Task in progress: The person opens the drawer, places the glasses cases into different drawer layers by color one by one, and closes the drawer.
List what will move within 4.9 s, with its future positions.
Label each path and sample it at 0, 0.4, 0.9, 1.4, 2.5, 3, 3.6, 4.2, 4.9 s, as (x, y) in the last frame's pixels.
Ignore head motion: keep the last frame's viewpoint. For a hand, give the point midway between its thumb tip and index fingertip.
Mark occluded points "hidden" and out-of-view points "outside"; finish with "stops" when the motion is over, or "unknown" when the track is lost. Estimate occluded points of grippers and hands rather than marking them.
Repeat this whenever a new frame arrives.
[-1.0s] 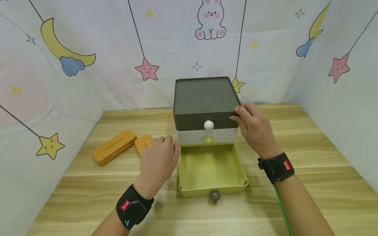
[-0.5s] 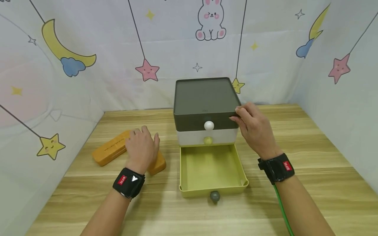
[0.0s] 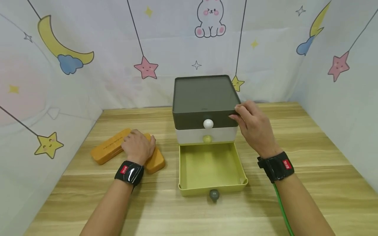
orange glasses case: (151, 154) (151, 154) (151, 154) (151, 155) (153, 148) (157, 153) (165, 164) (188, 169) (206, 163)
left hand: (141, 134) (142, 134) (149, 142) (148, 140) (154, 145) (158, 152) (167, 163) (190, 168) (206, 162)

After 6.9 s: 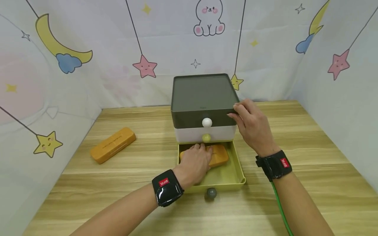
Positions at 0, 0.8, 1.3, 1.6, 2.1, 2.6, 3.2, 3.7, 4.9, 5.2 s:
orange glasses case: (205, 157) (205, 160) (206, 159) (205, 155) (204, 150) stops
left hand: (207, 156) (204, 158) (203, 161) (202, 158) (200, 154) (198, 154) (198, 159) (177, 152) (123, 135) (120, 139)

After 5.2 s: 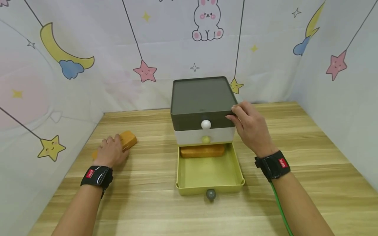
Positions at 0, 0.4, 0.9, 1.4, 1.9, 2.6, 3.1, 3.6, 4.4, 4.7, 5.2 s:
orange glasses case: (115, 147) (115, 147) (116, 147) (117, 146) (124, 144) (137, 144) (154, 148) (174, 153) (200, 156) (205, 157) (207, 164)
left hand: (121, 142) (120, 143) (121, 143) (122, 143) (127, 142) (141, 145) (158, 149) (177, 155) (203, 158) (209, 159) (210, 165)

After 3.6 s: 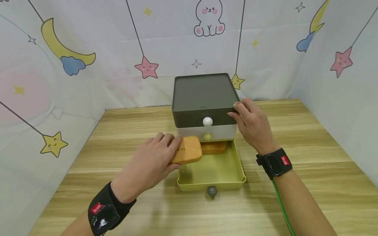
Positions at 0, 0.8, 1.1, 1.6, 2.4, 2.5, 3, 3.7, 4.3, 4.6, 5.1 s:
orange glasses case: (175, 151) (202, 154) (206, 155) (208, 162) stops
left hand: (179, 152) (205, 155) (210, 157) (212, 163) (209, 168) (209, 168) (209, 168) (206, 172) (209, 190) stops

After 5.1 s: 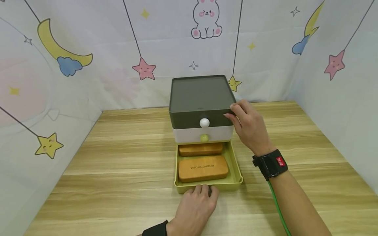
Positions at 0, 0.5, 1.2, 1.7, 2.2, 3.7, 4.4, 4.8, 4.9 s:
yellow-green drawer with gray knob: (208, 168) (208, 168) (208, 166) (206, 163) (206, 161) (205, 156) (204, 152) stops
left hand: (206, 191) (205, 191) (208, 188) (206, 184) (206, 180) (204, 167) (203, 158) (202, 154) (201, 153)

